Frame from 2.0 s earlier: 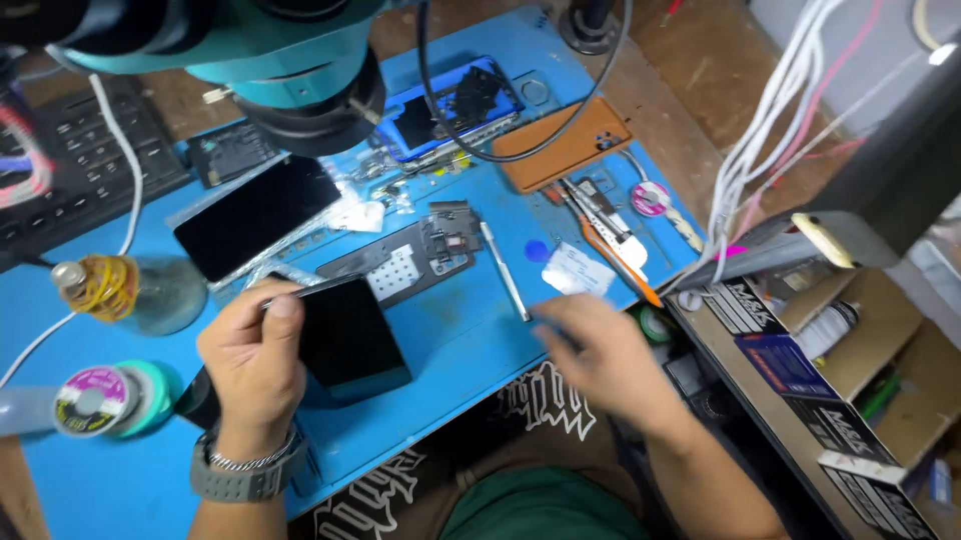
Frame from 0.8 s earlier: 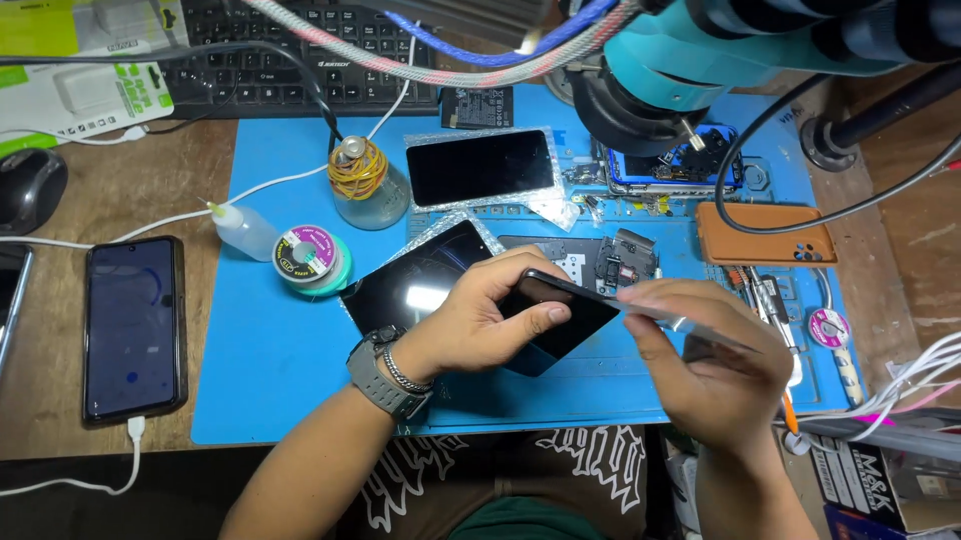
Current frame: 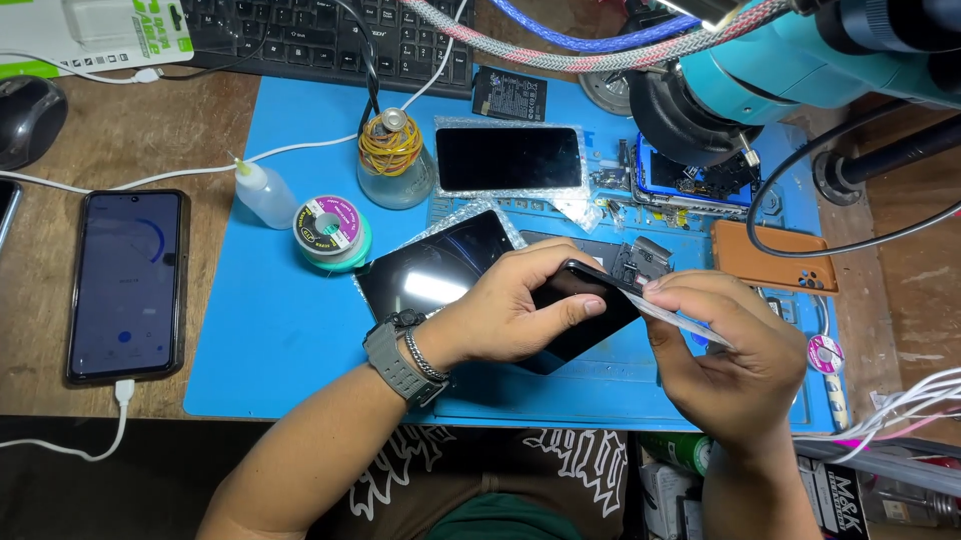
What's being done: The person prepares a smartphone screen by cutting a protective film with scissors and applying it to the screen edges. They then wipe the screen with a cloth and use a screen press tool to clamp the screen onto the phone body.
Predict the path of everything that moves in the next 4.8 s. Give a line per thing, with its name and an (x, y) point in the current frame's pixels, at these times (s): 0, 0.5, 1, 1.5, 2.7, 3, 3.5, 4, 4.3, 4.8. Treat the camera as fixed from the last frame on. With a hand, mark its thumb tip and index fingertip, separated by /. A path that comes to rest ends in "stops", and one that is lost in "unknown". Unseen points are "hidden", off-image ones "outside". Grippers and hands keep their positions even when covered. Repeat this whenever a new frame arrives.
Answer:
black smartphone: (583, 315) (575, 309) (582, 315) (594, 316) (558, 296) (556, 296) (615, 329) (605, 322) stops
white wipe packet: (676, 320) (626, 339) (669, 294) (678, 379) (615, 367) stops
flat metal pry blade with black label: (776, 329) (776, 329) (776, 329) (776, 329) (775, 338) (864, 352) (718, 464) (686, 444) (690, 447) (680, 434)
left hand: (596, 304)/(607, 276) (595, 305)/(609, 283) (600, 316)/(611, 292) (596, 304)/(608, 291) (576, 262)/(572, 242) (573, 259)/(574, 237) (615, 327)/(631, 309) (614, 326)/(632, 306) stops
right hand: (651, 303)/(652, 297) (631, 317)/(627, 291) (630, 299)/(627, 300) (644, 347)/(650, 324) (788, 390)/(792, 386) (813, 385)/(821, 392) (660, 367)/(673, 359) (644, 352)/(655, 335) (644, 348)/(656, 334) (642, 331)/(649, 321)

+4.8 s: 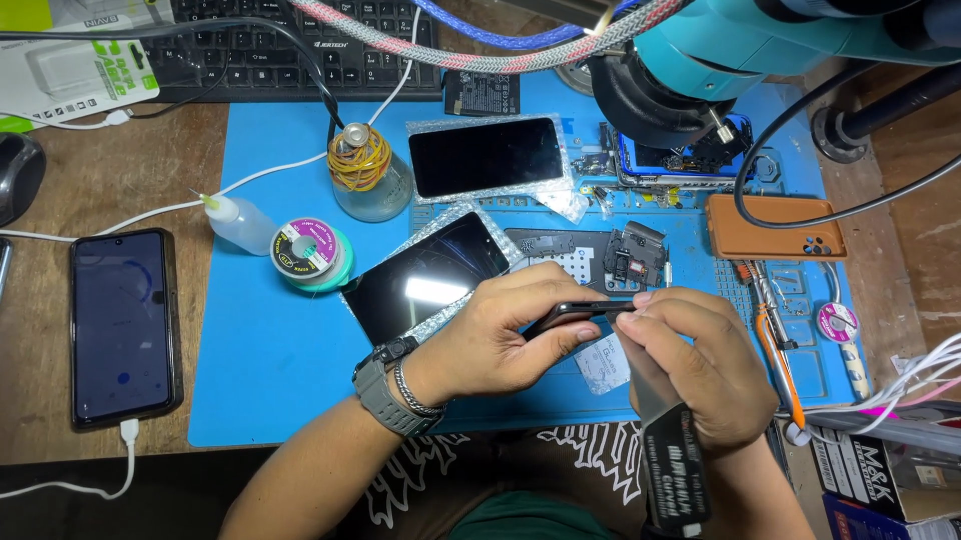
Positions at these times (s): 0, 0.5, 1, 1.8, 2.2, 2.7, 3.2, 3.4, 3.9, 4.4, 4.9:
flat metal pry blade with black label: (665, 432) (703, 379) (718, 347) (715, 313) (710, 303) (636, 386) (621, 396) (645, 393) (549, 379) (584, 394) (551, 384)
left hand: (592, 332)/(611, 302) (586, 322)/(605, 291) (586, 322)/(602, 297) (587, 322)/(601, 297) (588, 323)/(600, 301) (583, 300)/(600, 278) (584, 310)/(601, 287) (587, 318)/(599, 289) (567, 303)/(582, 267) (581, 330)/(596, 305) (571, 331)/(577, 300)
right hand: (620, 328)/(623, 319) (623, 298)/(621, 300) (624, 298)/(615, 297) (624, 290)/(618, 311) (619, 299)/(607, 307) (612, 287)/(609, 291) (613, 301)/(613, 299) (617, 311)/(617, 302) (612, 307)/(600, 287) (607, 313)/(613, 310) (607, 324)/(611, 294)

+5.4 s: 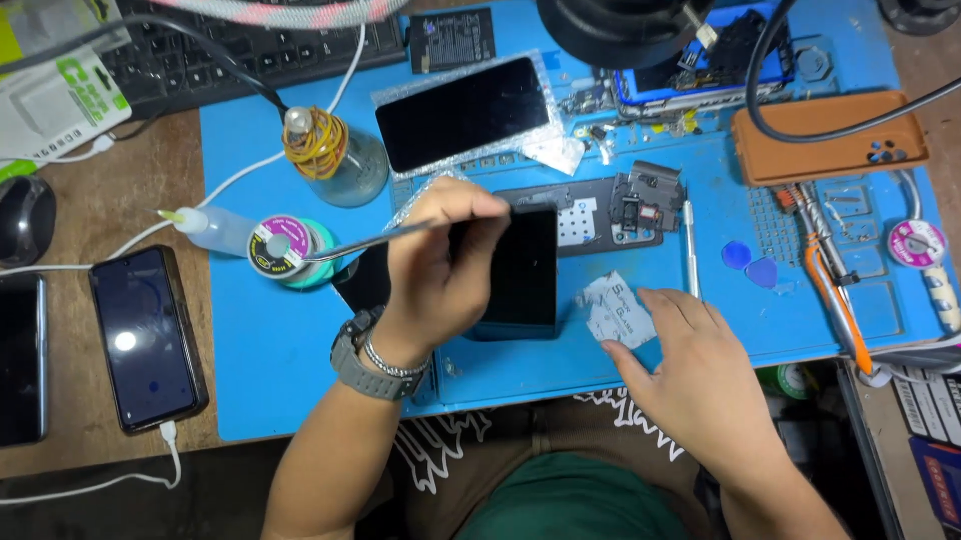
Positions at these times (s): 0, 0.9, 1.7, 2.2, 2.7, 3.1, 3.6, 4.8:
black smartphone: (514, 270) (500, 259) (493, 266) (537, 265) (567, 310) (535, 351) (534, 349) (558, 340)
white wipe packet: (617, 312) (623, 331) (620, 356) (646, 329) (647, 298) stops
flat metal pry blade with black label: (387, 237) (395, 129) (392, 128) (408, 144) (430, 213) (358, 342) (303, 384) (346, 381)
left hand: (496, 215)/(500, 214) (469, 172)/(471, 174) (458, 175)/(458, 182) (481, 185)/(479, 185) (508, 236)/(517, 258) (341, 392)/(341, 398) (233, 411)/(250, 385) (802, 418)/(744, 322)
right hand: (611, 345)/(640, 288) (605, 346)/(613, 290) (596, 362)/(617, 378) (618, 353)/(660, 296) (565, 373)/(596, 268) (587, 397)/(548, 316) (573, 390)/(559, 319) (724, 439)/(742, 394)

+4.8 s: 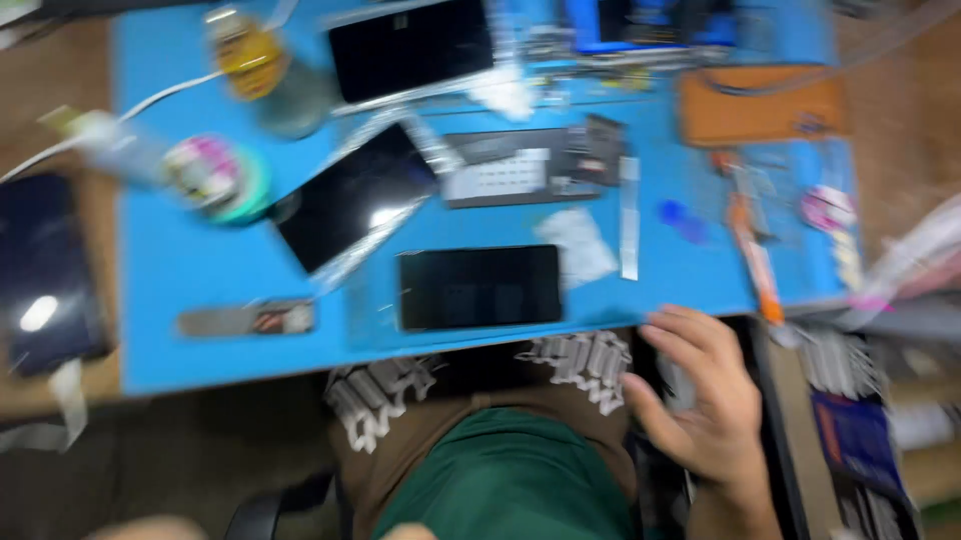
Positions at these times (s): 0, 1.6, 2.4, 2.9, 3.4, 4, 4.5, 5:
black smartphone: (479, 287) (443, 285) (450, 278) (455, 274) (270, 323) (180, 394) (267, 403) (322, 365)
black screen clamp tool with suction arm: hidden hidden hidden hidden (769, 317) (787, 173) (711, 278) (492, 309)
orange toothbrush: (746, 240) (746, 240) (746, 240) (746, 240) (746, 240) (760, 240) (775, 240) (747, 236)
left hand: (695, 349)/(647, 260) (434, 340)/(404, 249) unknown

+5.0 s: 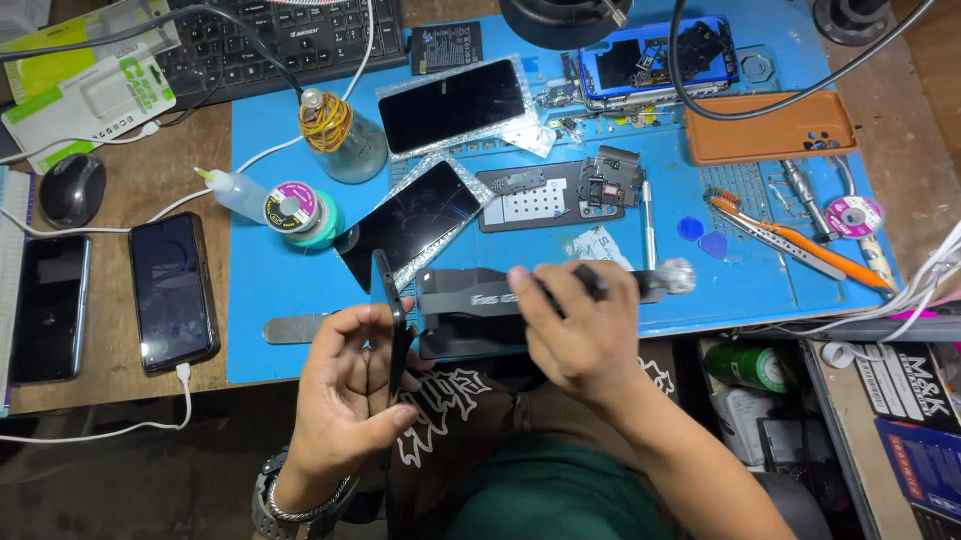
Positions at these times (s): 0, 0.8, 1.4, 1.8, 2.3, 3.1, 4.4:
black smartphone: (390, 337) (497, 392) (522, 373) (527, 368) (505, 329) (501, 318) (500, 306)
black screen clamp tool with suction arm: (533, 307) (517, 305) (517, 305) (527, 307) (446, 303) stops
left hand: (417, 408)/(388, 321) (492, 439)/(477, 348) (508, 413)/(490, 357) (487, 326)/(486, 296) (392, 322)/(404, 284) (429, 361)/(393, 299) (435, 355)/(397, 297)
right hand: (540, 298)/(519, 274) (622, 303)/(648, 262) (582, 380)/(561, 387) (592, 380)/(581, 394) (574, 350)/(585, 377) (574, 336)/(579, 356) (586, 355)/(602, 331)

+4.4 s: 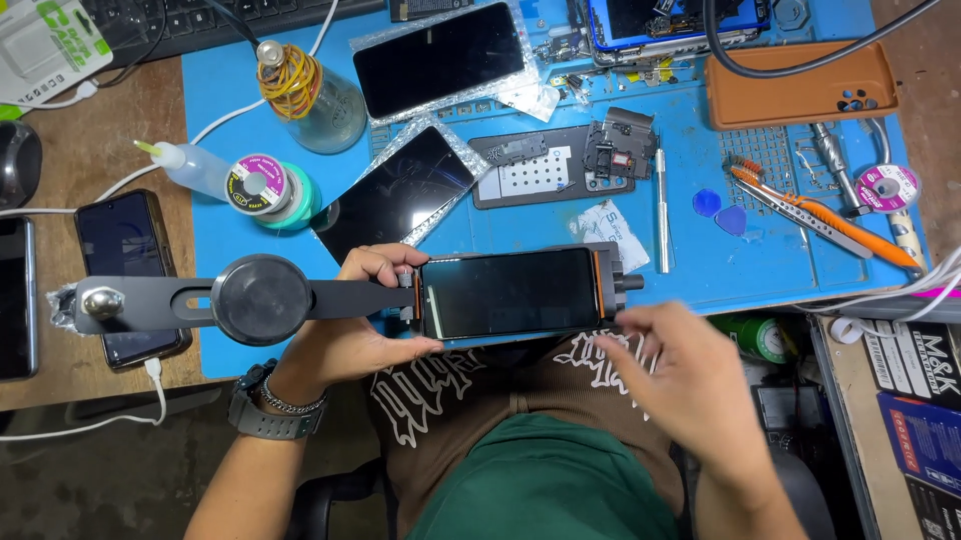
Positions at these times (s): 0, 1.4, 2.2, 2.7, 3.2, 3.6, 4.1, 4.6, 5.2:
black smartphone: (508, 294) (508, 294) (526, 286) (525, 284) (541, 284) (540, 286) (540, 289) (533, 288) (532, 287)
black screen clamp tool with suction arm: (451, 297) (443, 296) (462, 293) (477, 292) (492, 284) (491, 284) (490, 284) (475, 293) (476, 291)
left hand: (436, 349)/(392, 287) (341, 316)/(346, 274) (521, 340)/(531, 253) (521, 335)/(533, 251) (524, 334)/(541, 250) (521, 337)/(538, 261) (518, 331)/(539, 265) (516, 332)/(526, 272) (517, 340)/(526, 250)
right hand: (600, 346)/(617, 319) (573, 336)/(553, 242) (583, 338)/(580, 240) (635, 297)/(632, 265) (630, 292)/(632, 270) (631, 292)/(631, 269) (631, 294)/(631, 271) (635, 295)/(637, 272) (641, 287)/(628, 274)

